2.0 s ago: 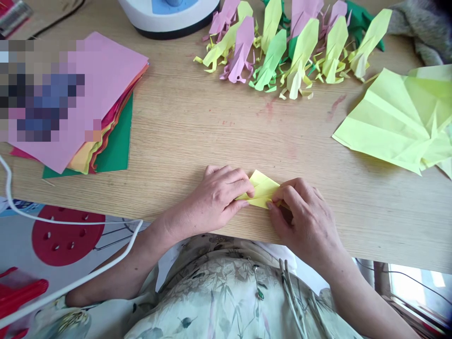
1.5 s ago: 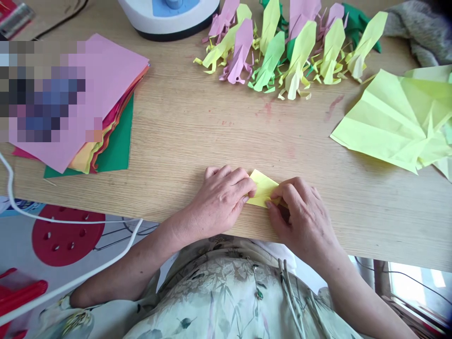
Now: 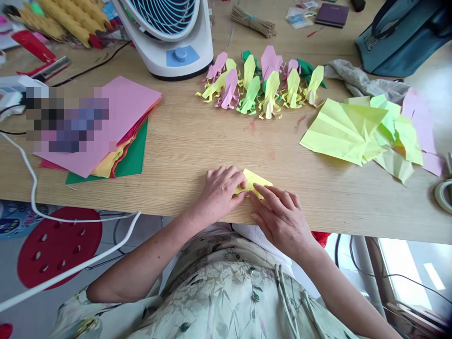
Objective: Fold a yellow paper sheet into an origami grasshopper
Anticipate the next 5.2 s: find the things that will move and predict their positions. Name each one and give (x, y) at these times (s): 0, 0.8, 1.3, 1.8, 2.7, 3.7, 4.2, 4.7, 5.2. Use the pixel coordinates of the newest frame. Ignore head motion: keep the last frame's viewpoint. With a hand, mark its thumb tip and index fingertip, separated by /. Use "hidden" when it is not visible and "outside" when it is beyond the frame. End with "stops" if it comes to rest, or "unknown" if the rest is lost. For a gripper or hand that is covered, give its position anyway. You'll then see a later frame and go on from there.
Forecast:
small folded yellow paper: (253, 183) (254, 183) (253, 185) (253, 184) (271, 184) (257, 201) (253, 200) (252, 197) (252, 196)
left hand: (243, 190)/(242, 188) (252, 190)/(243, 190) (244, 188)/(244, 186) (243, 186)/(243, 186) (249, 185)/(244, 172) (254, 194)/(263, 193) (249, 213)/(252, 210) (249, 211)/(253, 213) (253, 206)/(251, 210)
right hand: (255, 213)/(248, 195) (257, 212)/(257, 189) (256, 216)/(260, 187) (260, 217)/(263, 190) (261, 197)/(265, 189) (274, 209)/(266, 209) (272, 210)/(266, 210) (271, 212)/(266, 214) (271, 208)/(267, 210)

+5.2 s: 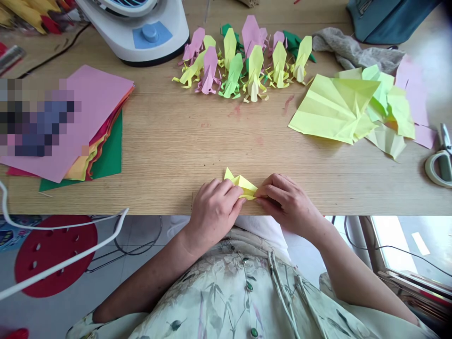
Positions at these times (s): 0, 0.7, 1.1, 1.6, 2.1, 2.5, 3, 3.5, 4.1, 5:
left hand: (242, 197)/(240, 201) (238, 193)/(239, 198) (238, 193)/(238, 197) (233, 193)/(238, 195) (227, 208)/(243, 203) (229, 209)/(253, 198) (228, 209)/(245, 201) (225, 214)/(238, 199) (235, 221)/(241, 201) (255, 233)/(249, 185)
right hand: (260, 198)/(257, 199) (275, 212)/(261, 197) (273, 212)/(261, 196) (268, 212)/(260, 199) (267, 212)/(257, 198) (260, 214)/(255, 195) (260, 216)/(254, 196) (260, 215)/(256, 190) (254, 211)/(254, 188) (240, 215)/(251, 181)

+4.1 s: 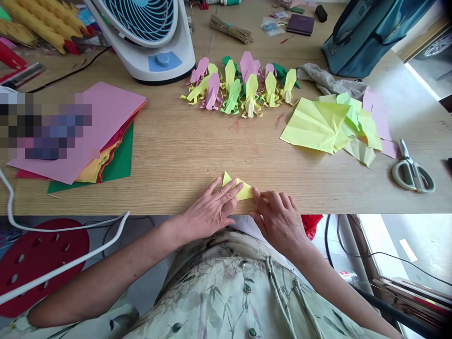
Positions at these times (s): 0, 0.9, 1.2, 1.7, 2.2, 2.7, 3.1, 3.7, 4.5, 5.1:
small folded yellow paper: (239, 188) (236, 188) (235, 186) (235, 192) (235, 200) (235, 180) (209, 169) (241, 138) (238, 149) (237, 140)
left hand: (236, 221)/(241, 202) (254, 232)/(248, 188) (254, 228)/(249, 187) (245, 230)/(246, 194) (236, 227)/(242, 198) (226, 205)/(228, 185) (217, 180)/(214, 176) (249, 143)/(244, 140) (242, 141)/(247, 151) (240, 138)/(242, 141)
right hand: (252, 211)/(252, 190) (240, 215)/(250, 184) (244, 212)/(249, 185) (246, 217)/(248, 192) (252, 220)/(242, 205) (253, 199)/(243, 202) (225, 207)/(216, 195) (251, 114)/(243, 113) (249, 136)/(246, 140) (254, 128)/(242, 123)

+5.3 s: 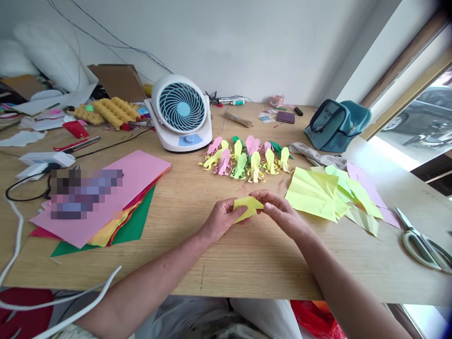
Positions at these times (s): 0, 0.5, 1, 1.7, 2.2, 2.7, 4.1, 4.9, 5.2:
small folded yellow paper: (248, 206) (249, 211) (245, 209) (246, 215) (256, 252) stops
left hand: (251, 208)/(251, 208) (253, 212)/(250, 214) (249, 205)/(247, 206) (249, 210)/(247, 210) (259, 247)/(264, 243) (248, 262)/(259, 259) (254, 247)/(254, 251) (254, 248)/(254, 252) (252, 256)/(260, 255)
right hand: (263, 205)/(252, 197) (255, 204)/(254, 204) (249, 218)/(247, 198) (257, 213)/(252, 211) (270, 264)/(263, 261) (271, 270)/(264, 268) (272, 254)/(272, 257) (272, 254)/(273, 258) (272, 255)/(269, 257)

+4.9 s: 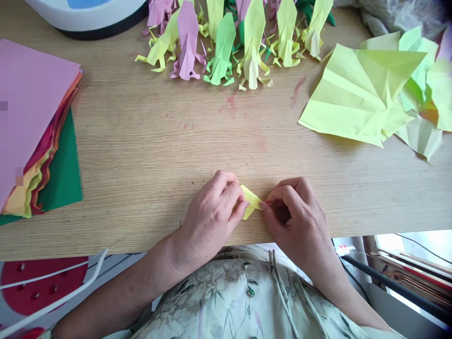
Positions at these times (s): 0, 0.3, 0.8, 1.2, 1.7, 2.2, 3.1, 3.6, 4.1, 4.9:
small folded yellow paper: (249, 201) (247, 201) (240, 201) (241, 201) (244, 200) (245, 203) (242, 198) (245, 209) (241, 207) (222, 151)
left hand: (243, 197)/(243, 202) (239, 208)/(250, 206) (231, 226)/(251, 209) (233, 227)/(252, 209) (229, 227)/(249, 209) (230, 225)/(248, 208) (248, 245)/(251, 206) (239, 222)/(246, 200) (243, 205)/(239, 193) (231, 133)/(221, 131)
right hand: (268, 202)/(269, 207) (268, 203)/(263, 206) (268, 204)/(261, 206) (265, 222)/(254, 209) (251, 232)/(250, 205) (256, 235)/(263, 204) (248, 235)/(254, 201) (258, 232)/(275, 197) (280, 230)/(280, 197) (215, 155)/(225, 151)

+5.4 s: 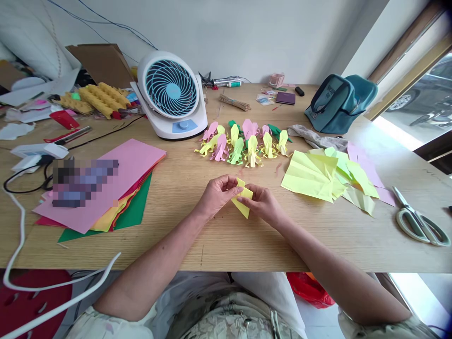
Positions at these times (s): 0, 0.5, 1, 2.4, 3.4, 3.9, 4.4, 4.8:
small folded yellow paper: (242, 197) (244, 195) (249, 188) (246, 185) (245, 195) (250, 190) (253, 184) (251, 185)
right hand: (236, 200)/(241, 201) (238, 200)/(243, 206) (244, 189)/(252, 189) (240, 193)/(241, 199) (240, 202)/(244, 211) (245, 196)/(252, 206) (253, 188)/(260, 201) (254, 189)/(252, 195)

